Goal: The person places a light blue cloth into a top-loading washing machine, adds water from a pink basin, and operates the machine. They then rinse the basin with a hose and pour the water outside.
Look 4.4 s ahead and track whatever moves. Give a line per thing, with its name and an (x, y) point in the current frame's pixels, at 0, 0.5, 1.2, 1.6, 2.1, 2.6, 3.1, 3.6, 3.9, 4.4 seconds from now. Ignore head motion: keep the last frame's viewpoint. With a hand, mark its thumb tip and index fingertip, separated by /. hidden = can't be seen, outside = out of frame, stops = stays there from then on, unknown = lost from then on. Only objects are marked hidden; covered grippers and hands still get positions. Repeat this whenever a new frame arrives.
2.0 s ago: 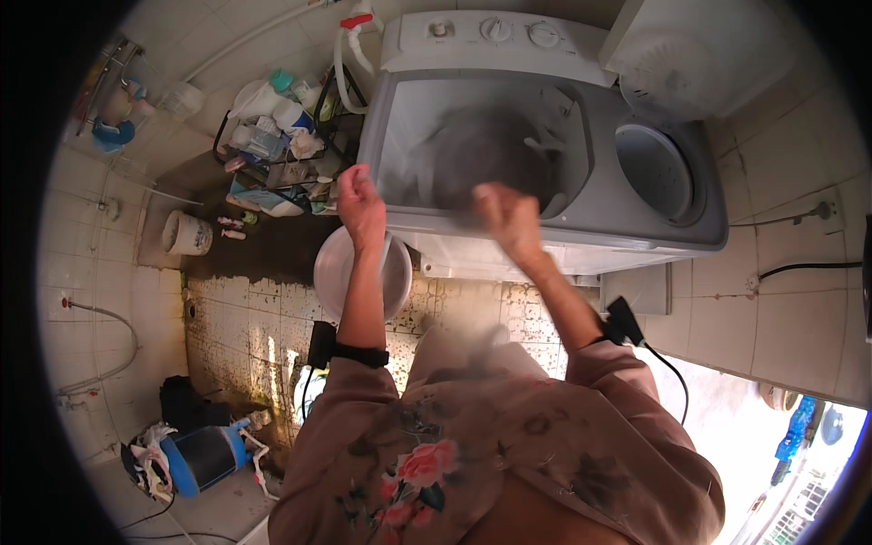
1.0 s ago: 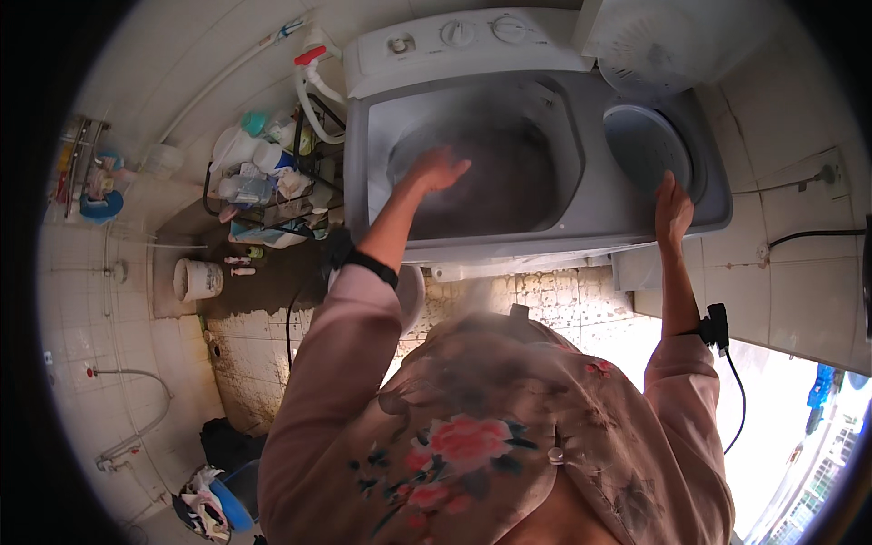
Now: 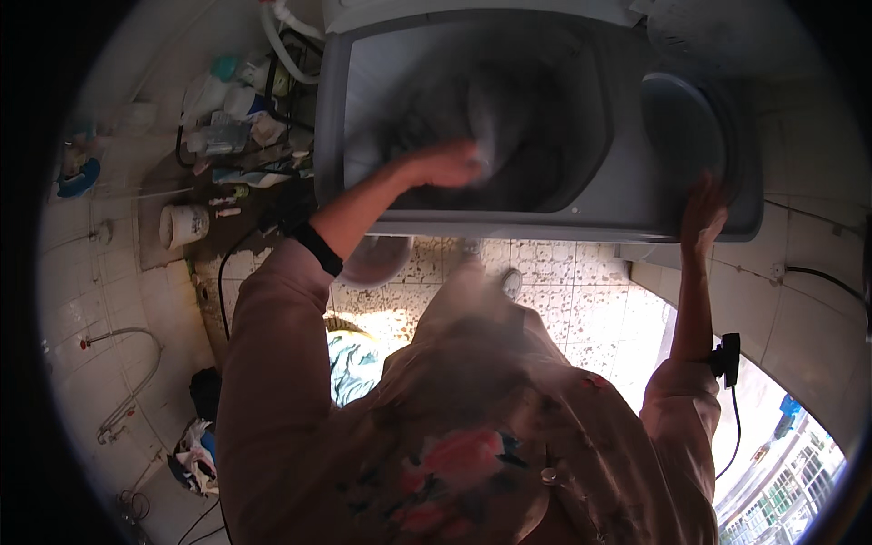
left hand: (483, 172)/(480, 170) (440, 62)/(425, 62) (516, 180)/(519, 169) (426, 113)/(416, 110) (407, 117)/(404, 100) (398, 112)/(403, 104) (403, 105)/(406, 94) (407, 100)/(410, 88) stops

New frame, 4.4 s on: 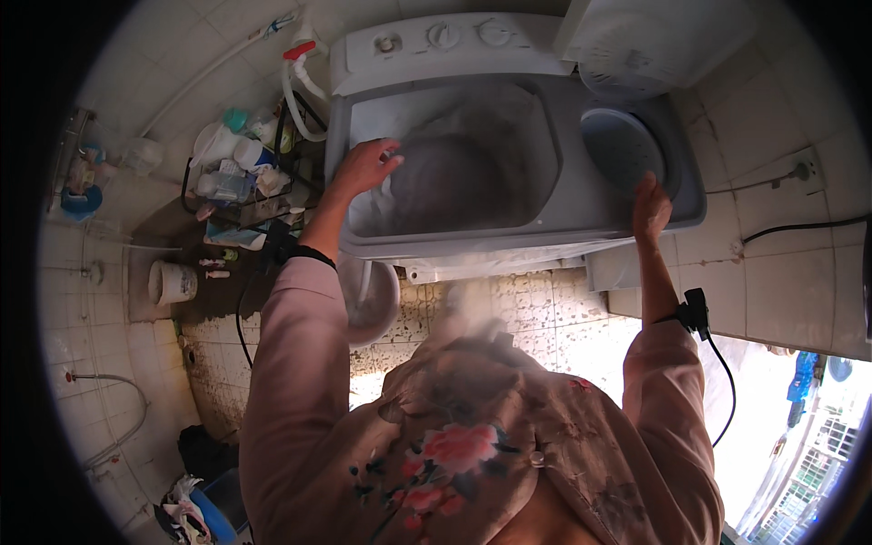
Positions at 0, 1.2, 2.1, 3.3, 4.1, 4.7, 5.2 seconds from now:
left hand: (399, 159)/(397, 145) (391, 139)/(397, 132) (396, 148)/(400, 141) (419, 190)/(417, 166) (440, 206)/(456, 157) (427, 176)/(424, 138) (441, 189)/(441, 146)

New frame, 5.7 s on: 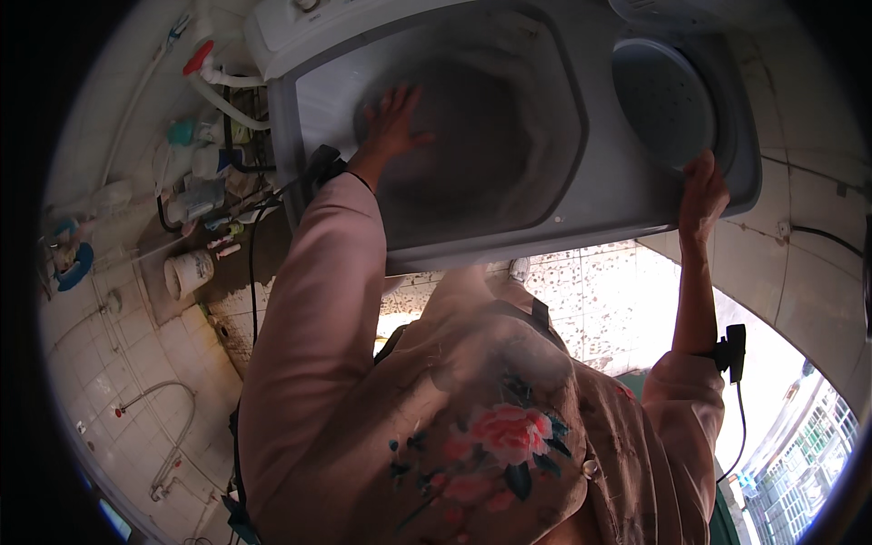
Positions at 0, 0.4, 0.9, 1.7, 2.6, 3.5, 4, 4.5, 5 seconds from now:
wet grey cloth: (456, 132) (456, 132) (456, 132) (454, 130) (417, 178) (387, 180) (158, 294) (495, 108) (483, 112)
left hand: (429, 136)/(418, 87) (432, 144)/(420, 93) (423, 134)/(412, 82) (445, 137)/(448, 87) (348, 170)/(376, 164) (424, 229)/(429, 228) (88, 151)/(134, 88) (459, 204)/(442, 155) (273, 69)/(272, 42)
right hand: (709, 153)/(690, 171) (709, 154)/(689, 171) (709, 154)/(689, 171) (710, 155)/(692, 171) (706, 150)/(690, 164) (447, 114)/(447, 126) outside outside unknown

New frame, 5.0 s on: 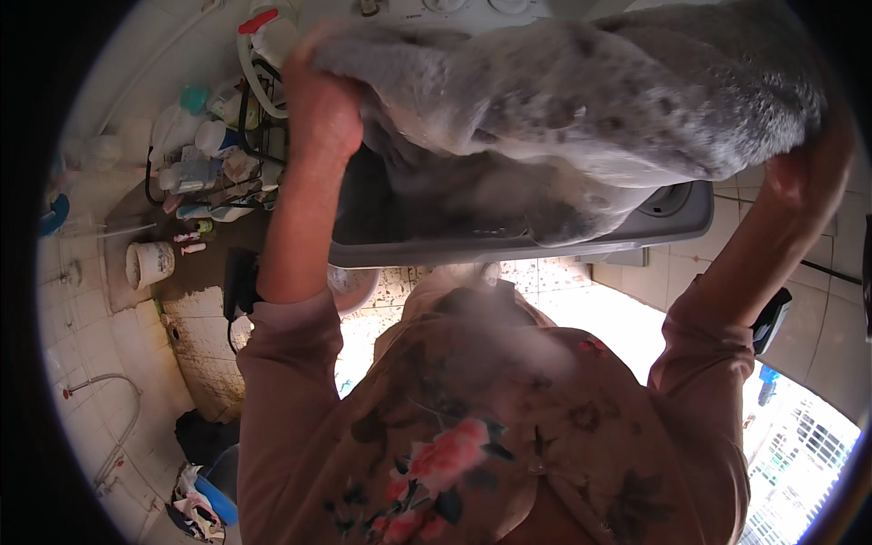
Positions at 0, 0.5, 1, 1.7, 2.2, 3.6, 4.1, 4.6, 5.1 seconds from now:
wet grey cloth: (559, 116) (455, 134) (481, 172) (481, 172) (481, 172) hidden hidden hidden hidden
left hand: (350, 50)/(359, 27) (498, 89)/(500, 72) (380, 167)/(375, 157) (352, 170)/(358, 166) (345, 163)/(352, 159) (339, 166)/(352, 162) (337, 166)/(350, 162) (335, 166)/(348, 160) (429, 185)/(423, 185)
right hand: (807, 72)/(781, 42) (554, 106)/(550, 101) (652, 163)/(644, 175) (669, 166)/(652, 181) (673, 168)/(657, 179) (456, 7)/outside (449, 1)/outside (521, 140)/(521, 145) (660, 170)/(652, 187)

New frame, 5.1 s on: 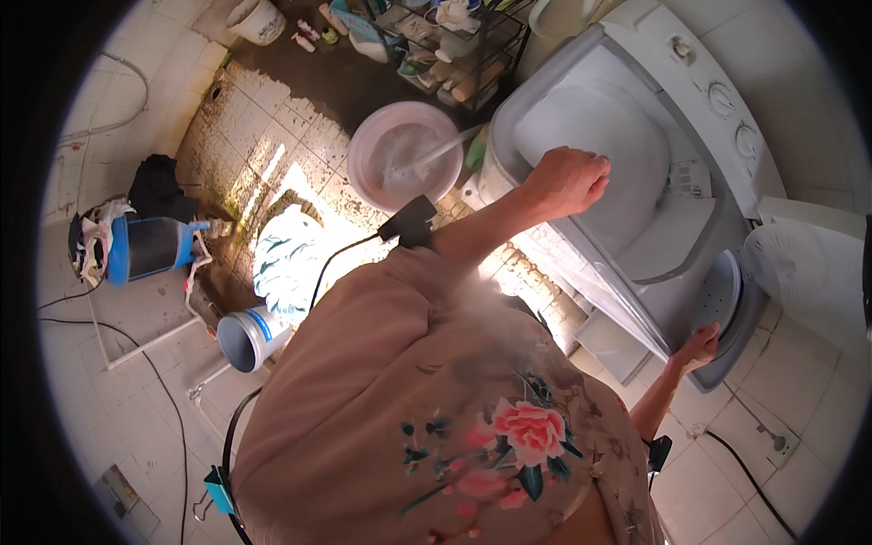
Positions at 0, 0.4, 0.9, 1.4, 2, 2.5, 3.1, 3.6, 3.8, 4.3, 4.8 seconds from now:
left hand: (599, 183)/(595, 178) (590, 184)/(588, 178) (593, 181)/(593, 177) (596, 172)/(594, 164) (497, 155)/(493, 132) (339, 284)/(339, 290) (355, 236)/(356, 240) (346, 251)/(349, 255) (334, 240)/(339, 243) (386, 213)/(390, 213) (390, 224)/(391, 222)
right hand: (714, 326)/(698, 332) (709, 326)/(694, 329) (712, 325)/(695, 326) (714, 325)/(697, 324) (713, 323)/(691, 324) (655, 212)/(639, 217) (653, 209)/(636, 219) (649, 194)/(631, 204) (541, 135)/(530, 149) (431, 198)/(435, 209) (438, 204)/(439, 209)

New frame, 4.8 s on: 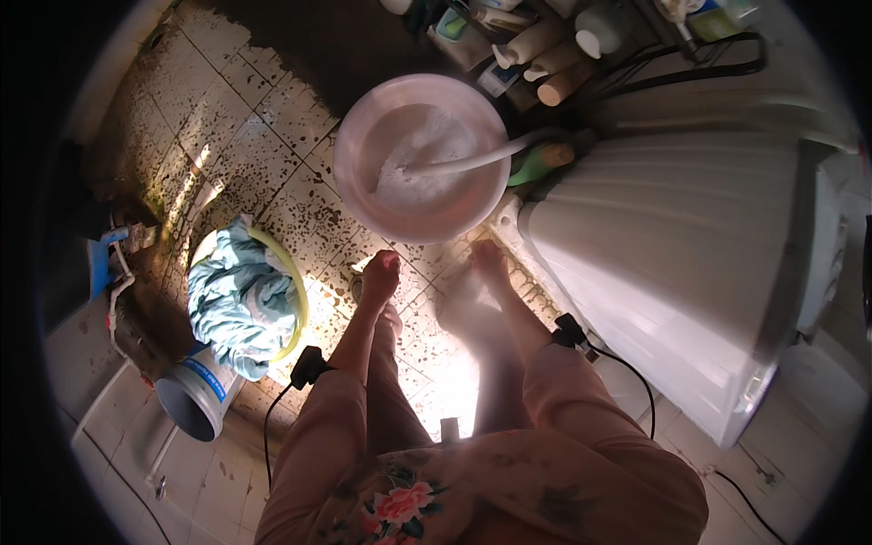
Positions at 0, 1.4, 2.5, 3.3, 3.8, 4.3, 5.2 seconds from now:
pink plastic basin: (421, 158) (416, 160) (396, 157) (385, 159) stops
white corrugated hose: (484, 158) (460, 138) (460, 141) (459, 140) (465, 147) (438, 147) (435, 142)
left hand: (397, 259)/(396, 255) (351, 157)/(338, 140) (314, 185)/(317, 186) (313, 169)/(287, 170) (443, 166)/(435, 137) (406, 110)/(408, 107) (368, 169)/(363, 160)
right hand: (477, 241)/(474, 246) (502, 114)/(496, 125) (507, 115)/(501, 125) (486, 117)/(485, 127) (491, 130)/(491, 142) (456, 143)/(454, 130) (457, 140)/(456, 127)

